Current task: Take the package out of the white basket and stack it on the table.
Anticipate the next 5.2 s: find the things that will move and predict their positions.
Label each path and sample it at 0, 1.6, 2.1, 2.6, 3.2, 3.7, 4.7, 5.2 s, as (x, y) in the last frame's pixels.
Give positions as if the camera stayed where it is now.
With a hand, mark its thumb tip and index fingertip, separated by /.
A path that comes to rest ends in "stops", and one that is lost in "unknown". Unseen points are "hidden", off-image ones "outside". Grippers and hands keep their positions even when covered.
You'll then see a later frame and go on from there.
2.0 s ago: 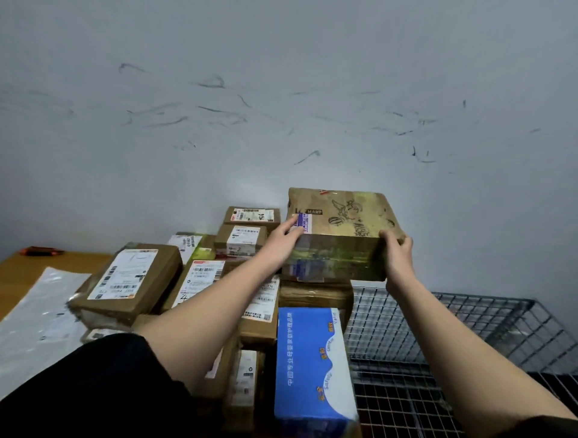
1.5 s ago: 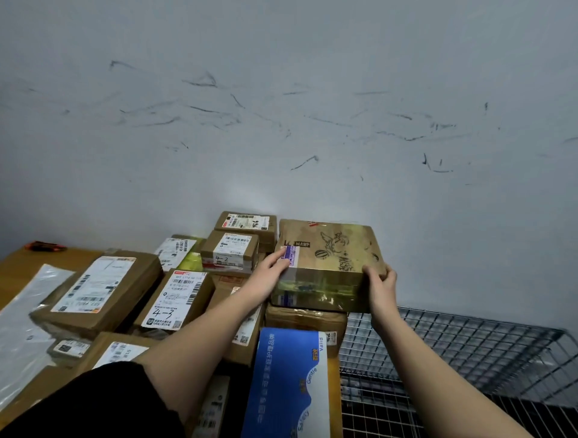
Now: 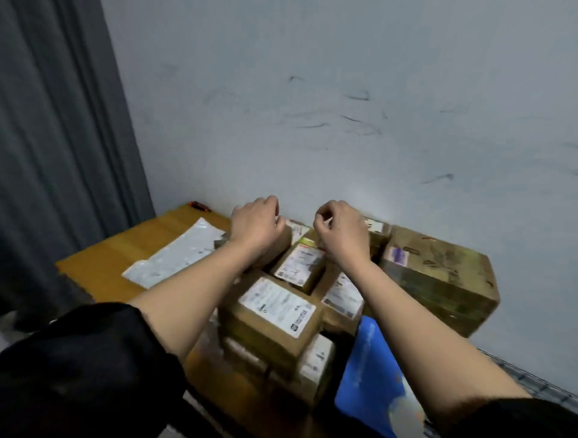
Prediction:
cardboard box with yellow, white and blue label: hidden outside outside outside (38, 338) (113, 248) (310, 241) (322, 251)
left hand: (272, 213)/(265, 210) outside outside outside (11, 326)/(23, 319) (105, 239)/(118, 235) (293, 209)/(298, 209) (320, 253)/(322, 249)
right hand: (310, 215)/(311, 215) outside outside outside (82, 342)/(105, 338) (154, 256)/(198, 254) (350, 256)/(352, 265) (341, 264)/(351, 281)

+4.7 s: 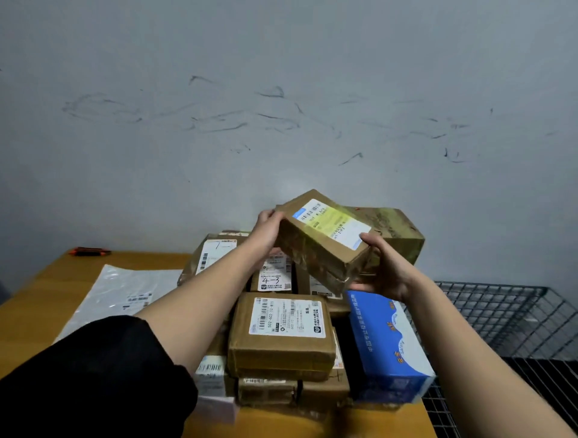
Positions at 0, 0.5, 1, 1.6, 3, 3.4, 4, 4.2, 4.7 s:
cardboard box with yellow, white and blue label: (323, 237) (323, 244) (319, 255) stops
left hand: (286, 212)/(282, 212) (319, 247)/(312, 243) (313, 257)/(310, 255) (214, 205)/(215, 212) outside outside outside outside outside
right hand: (357, 238)/(350, 247) (339, 249)/(343, 262) (333, 260)/(335, 271) (274, 198)/(269, 201) outside unknown

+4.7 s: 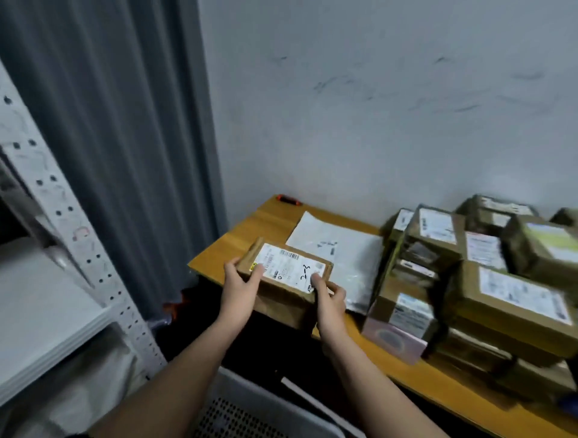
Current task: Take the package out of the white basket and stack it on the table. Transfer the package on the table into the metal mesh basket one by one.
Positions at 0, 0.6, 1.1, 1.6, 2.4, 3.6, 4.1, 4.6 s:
small cardboard box with white label marked 2-5: (287, 278) (403, 232) (512, 241) (544, 210) (500, 225) (490, 228) stops
left hand: (264, 259)/(249, 253) (389, 202)/(368, 201) (556, 239)/(492, 229) (555, 194)/(563, 211) (505, 210)/(494, 211) outside outside outside
right hand: (316, 271)/(324, 282) (456, 233)/(470, 236) outside outside (536, 221)/(539, 220) outside outside outside

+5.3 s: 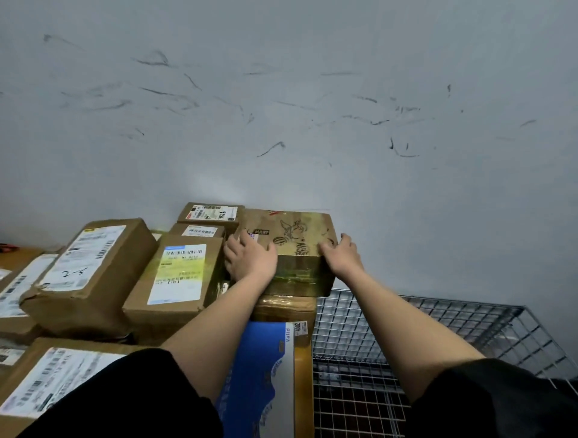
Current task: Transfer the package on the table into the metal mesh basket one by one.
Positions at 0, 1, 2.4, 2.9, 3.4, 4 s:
taped cardboard box with cartoon drawing and purple sticker: (289, 248) (378, 221) (376, 346) (348, 369) (335, 369) (333, 367)
left hand: (269, 239)/(238, 229) (367, 218)/(342, 201) (354, 356)/(342, 351) (329, 378)/(318, 374) (319, 383)/(312, 378) (333, 392)/(318, 376)
right hand: (320, 241)/(342, 235) (434, 226)/(406, 230) (404, 350)/(405, 356) (370, 372)/(372, 374) (354, 374)/(357, 373) (352, 377)/(362, 372)

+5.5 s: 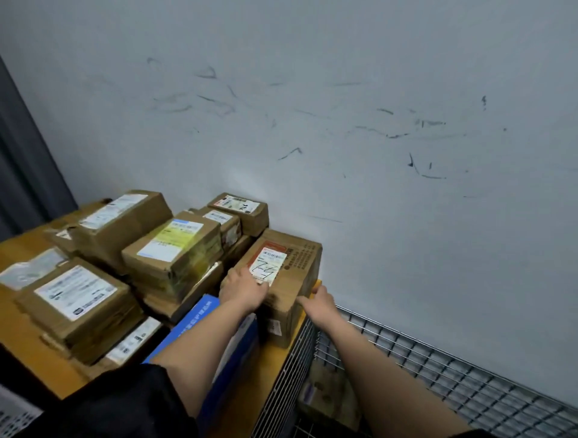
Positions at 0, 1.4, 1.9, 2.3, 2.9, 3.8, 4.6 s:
large cardboard box with red-edged label marked 7-4: (280, 275) (309, 289) (342, 295) (401, 320) (439, 378) outside outside
left hand: (264, 278)/(241, 266) (266, 283)/(244, 260) (310, 291)/(289, 280) (378, 332)/(354, 317) (458, 404)/(425, 388) (408, 433)/(375, 406) (383, 427)/(378, 407)
right hand: (294, 295)/(311, 289) (306, 299)/(317, 299) (354, 314)/(364, 313) (431, 342)/(435, 355) outside outside outside

